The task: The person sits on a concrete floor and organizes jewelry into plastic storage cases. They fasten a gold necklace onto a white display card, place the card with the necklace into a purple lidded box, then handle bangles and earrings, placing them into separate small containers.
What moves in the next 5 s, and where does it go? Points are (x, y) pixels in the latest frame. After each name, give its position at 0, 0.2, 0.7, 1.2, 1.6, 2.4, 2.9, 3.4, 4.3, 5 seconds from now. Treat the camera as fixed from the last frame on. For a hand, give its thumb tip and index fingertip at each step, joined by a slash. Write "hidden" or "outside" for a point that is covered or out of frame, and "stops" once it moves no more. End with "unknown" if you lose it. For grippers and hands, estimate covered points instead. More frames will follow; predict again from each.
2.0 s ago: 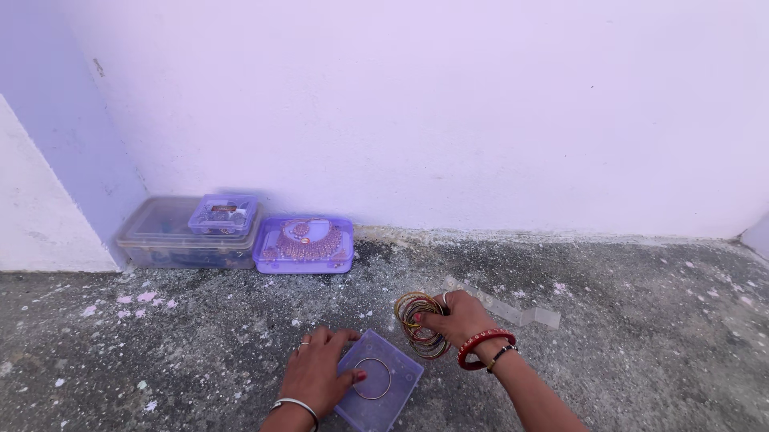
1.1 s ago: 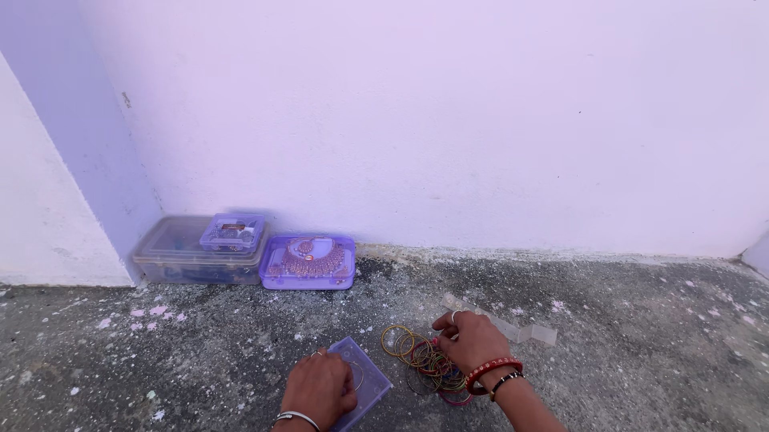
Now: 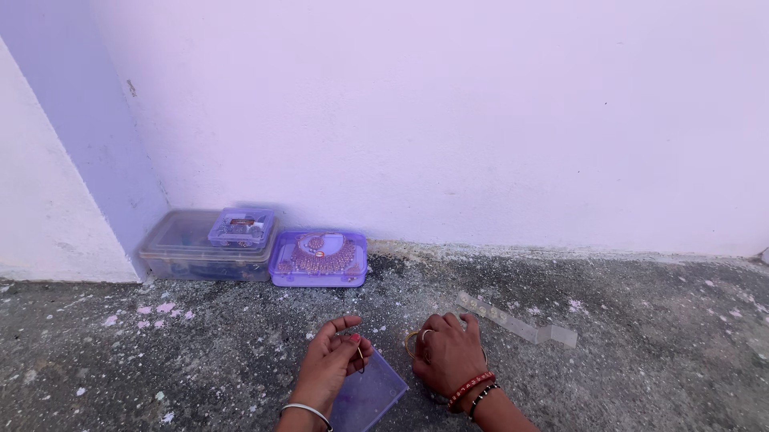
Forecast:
single thin gold bangle: (359, 356) (366, 370) (357, 369) (365, 370) (337, 358) (315, 341) hidden hidden hidden hidden
left hand: (357, 334)/(359, 321) (361, 338)/(365, 332) (353, 335)/(357, 327) (356, 336)/(349, 326) (348, 337)/(341, 313) (332, 325)/(320, 303) (334, 311)/(340, 322) (334, 317)/(340, 322) (321, 313)/(337, 322) (357, 330)/(360, 339)
right hand: (421, 360)/(427, 359) (419, 330)/(422, 330) (408, 380)/(395, 374) (379, 362)/(373, 355) (425, 372)/(432, 367) (422, 362)/(419, 360) (404, 341)/(409, 339) (436, 420)/(444, 412) (453, 364)/(454, 361) (429, 371)/(430, 367)

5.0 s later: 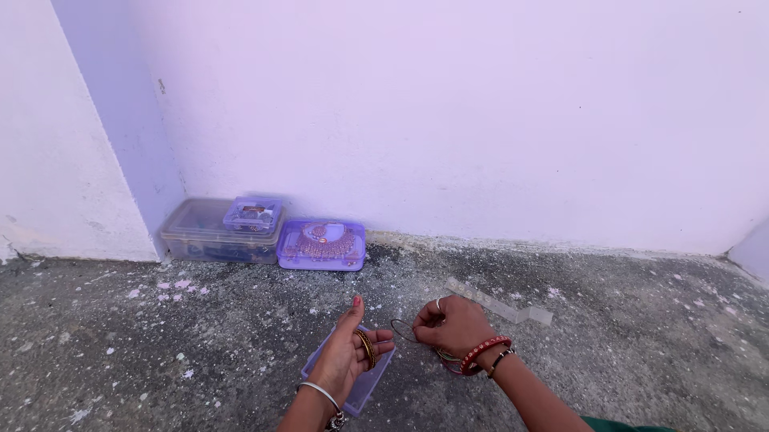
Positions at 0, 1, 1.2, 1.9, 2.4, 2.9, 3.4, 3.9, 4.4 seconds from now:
left hand: (355, 298)/(357, 311) (376, 250)/(377, 262) (375, 260)/(372, 280) (358, 260)/(356, 280) (358, 281)/(374, 301) (363, 296)/(379, 317) (345, 270)/(345, 283) (349, 278)/(359, 304) (339, 275)/(358, 291)
right hand: (417, 337)/(419, 335) (436, 332)/(441, 332) (435, 300)/(439, 303) (442, 341)/(432, 335) (443, 323)/(451, 322) (446, 340)/(447, 340) (428, 319)/(429, 310) (443, 336)/(445, 340) (432, 325)/(431, 321)

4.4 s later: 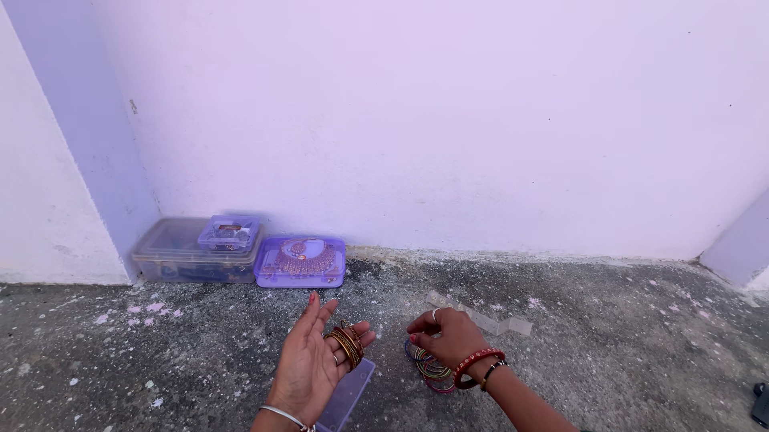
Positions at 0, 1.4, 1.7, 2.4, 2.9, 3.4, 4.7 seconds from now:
bunch of multicolored bangles: (433, 366) (331, 344) (344, 352) (346, 347) (342, 359) (360, 376) (353, 364)
left hand: (309, 294)/(332, 309) (312, 294)/(324, 306) (321, 298)/(336, 315) (319, 299)/(322, 311) (321, 305)/(334, 319) (341, 314)/(352, 333) (337, 313)/(346, 322)
right hand: (409, 340)/(408, 336) (434, 374)/(434, 373) (433, 367)/(446, 364) (427, 363)/(426, 360) (438, 362)/(438, 366) (397, 355)/(398, 352) (427, 389)/(444, 375)

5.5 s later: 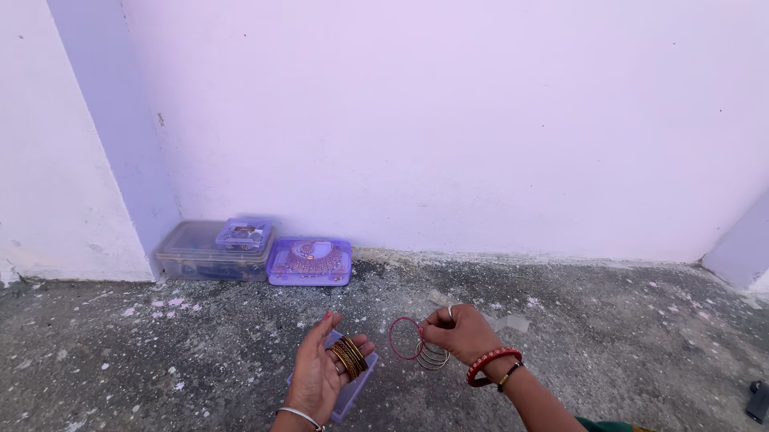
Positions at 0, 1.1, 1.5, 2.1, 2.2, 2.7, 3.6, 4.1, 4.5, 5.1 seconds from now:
bunch of multicolored bangles: (348, 356) (302, 333) (295, 363) (297, 367) (296, 369) (293, 369) (318, 362) stops
set of thin gold bangles: (433, 353) (433, 353) (433, 353) (433, 353) (433, 353) (433, 353) (433, 353) (437, 348) (436, 353) (381, 341)
left hand: (327, 311)/(340, 318) (300, 285)/(351, 300) (290, 311)/(279, 327) (294, 311)/(302, 328) (294, 311)/(302, 328) (300, 316)/(304, 331) (340, 303)/(343, 319) (387, 318)/(397, 323) (388, 332)/(396, 336) (392, 347)/(384, 314)
right hand: (425, 333)/(426, 338) (342, 375)/(335, 340) (349, 396)/(339, 358) (356, 399)/(341, 348) (353, 399)/(339, 350) (344, 396)/(337, 356) (420, 345)/(408, 339) (448, 354)/(450, 352) (427, 350)/(437, 359) (424, 356)/(418, 325)

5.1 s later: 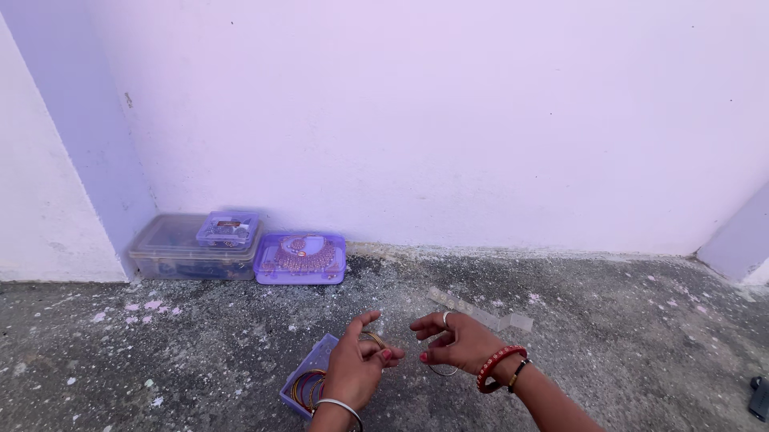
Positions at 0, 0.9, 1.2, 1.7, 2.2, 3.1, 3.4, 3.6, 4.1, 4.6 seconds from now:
set of thin gold bangles: (376, 347) (390, 338) (399, 341) (397, 349) (368, 347) (332, 363) stops
single thin metal bangle: (443, 361) (443, 361) (443, 361) (443, 361) (443, 361) (443, 361) (443, 361) (443, 361) (451, 371) (355, 362)
left hand: (388, 351)/(377, 315) (392, 348)/(380, 319) (388, 346)/(379, 320) (385, 334)/(375, 319) (325, 292)/(365, 306) (309, 300)/(312, 313) (334, 311)/(335, 321) (381, 327)/(385, 337) (370, 340)/(378, 352) (299, 326)/(314, 331)
right hand: (423, 361)/(414, 326) (402, 367)/(393, 319) (406, 368)/(393, 315) (406, 371)/(392, 315) (354, 380)/(348, 332) (327, 392)/(338, 339) (381, 357)/(386, 338) (434, 363)/(438, 352) (453, 386)/(459, 379) (362, 374)/(367, 369)

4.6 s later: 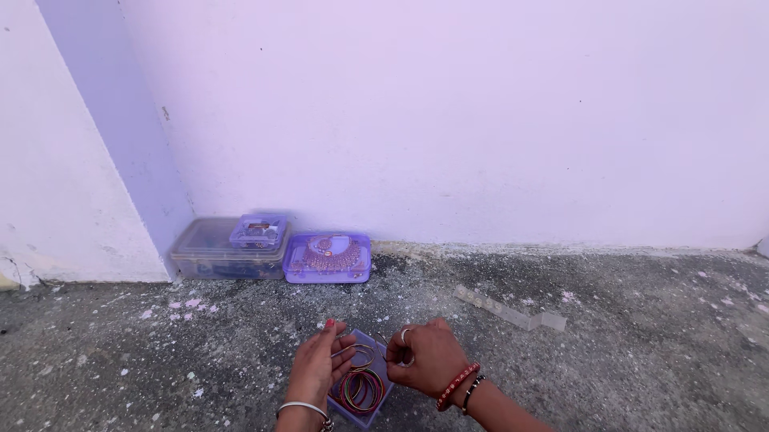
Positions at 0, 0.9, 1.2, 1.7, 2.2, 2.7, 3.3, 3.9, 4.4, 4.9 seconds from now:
small open purple container: (361, 379) (372, 372) (377, 371) (395, 366) (382, 323) (327, 288) (214, 298) (196, 341) hidden hidden
left hand: (330, 322)/(344, 328) (344, 340)/(343, 359) (333, 325)/(328, 355) (339, 329)/(341, 349) (311, 282)/(326, 298) (230, 272)/(263, 283) (105, 314)/(179, 311) (229, 326)/(245, 343) (517, 361)/(489, 376) outside
right hand: (391, 371)/(395, 365) (412, 369)/(414, 364) (425, 372)/(420, 369) (436, 374)/(435, 370) (412, 326)/(412, 324) (361, 288)/(361, 288) (239, 303)/(241, 306) (335, 353)/(339, 355) outside outside

